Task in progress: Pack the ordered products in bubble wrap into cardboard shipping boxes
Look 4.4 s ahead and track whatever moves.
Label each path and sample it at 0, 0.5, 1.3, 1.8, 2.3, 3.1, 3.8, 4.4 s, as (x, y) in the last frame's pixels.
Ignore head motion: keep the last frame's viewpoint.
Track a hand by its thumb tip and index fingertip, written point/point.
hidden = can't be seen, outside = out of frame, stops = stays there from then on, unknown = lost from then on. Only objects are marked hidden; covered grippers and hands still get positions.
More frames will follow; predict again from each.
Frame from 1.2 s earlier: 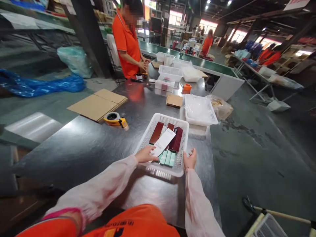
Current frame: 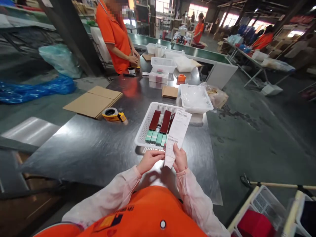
white barcode order slip: (176, 137) (183, 136) (176, 144) (167, 147) (166, 149) (165, 151) (165, 152) (158, 168)
left hand: (165, 157)/(167, 155) (161, 160)/(160, 163) (162, 135)/(162, 140) (158, 129)/(165, 140) (158, 130)/(166, 140) (165, 144)/(162, 147) (164, 145)/(162, 148) (148, 162)/(158, 153)
right hand: (174, 142)/(170, 143) (180, 142)/(176, 142) (173, 150)/(171, 149) (163, 152)/(162, 152) (162, 154)/(161, 154) (161, 157)/(160, 156) (161, 158)/(161, 156) (158, 171)/(156, 165)

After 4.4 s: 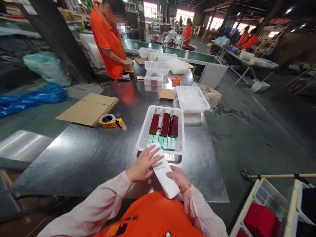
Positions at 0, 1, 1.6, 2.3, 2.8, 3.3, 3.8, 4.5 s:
white barcode order slip: (163, 171) (169, 159) (178, 158) (179, 157) (182, 156) (182, 156) (181, 158) (179, 159)
long dark red box: (165, 124) (165, 124) (165, 119) (155, 121) stops
long dark red box: (174, 126) (174, 126) (174, 126) (172, 122) (153, 111) (152, 114) (150, 116) (150, 116)
left hand: (153, 167)/(163, 156) (156, 132)/(156, 129) (166, 127)/(160, 119) (175, 131)/(170, 122) (156, 120)/(153, 111) (159, 123)/(158, 120) (155, 144)/(159, 137) (152, 146)/(152, 135)
right hand: (165, 175)/(162, 169) (170, 159)/(169, 160) (180, 157)/(177, 158) (182, 155)/(178, 157) (184, 154)/(180, 156) (184, 154)/(180, 155) (182, 155)/(180, 157) (181, 156)/(178, 157)

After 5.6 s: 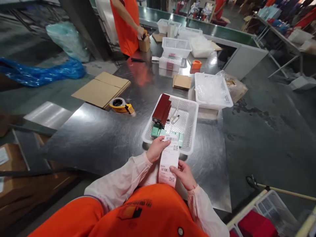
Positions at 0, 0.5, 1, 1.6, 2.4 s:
white barcode order slip: (169, 161) (171, 163) (174, 163) (181, 175) (182, 172)
left hand: (173, 141)/(168, 141) (165, 146)/(163, 144) (164, 148)/(162, 147) (165, 156)/(162, 153) (165, 163)/(164, 159)
right hand: (170, 167)/(170, 162) (177, 163)/(177, 163) (180, 163)/(179, 162) (196, 167)/(196, 164) (196, 168)/(196, 165)

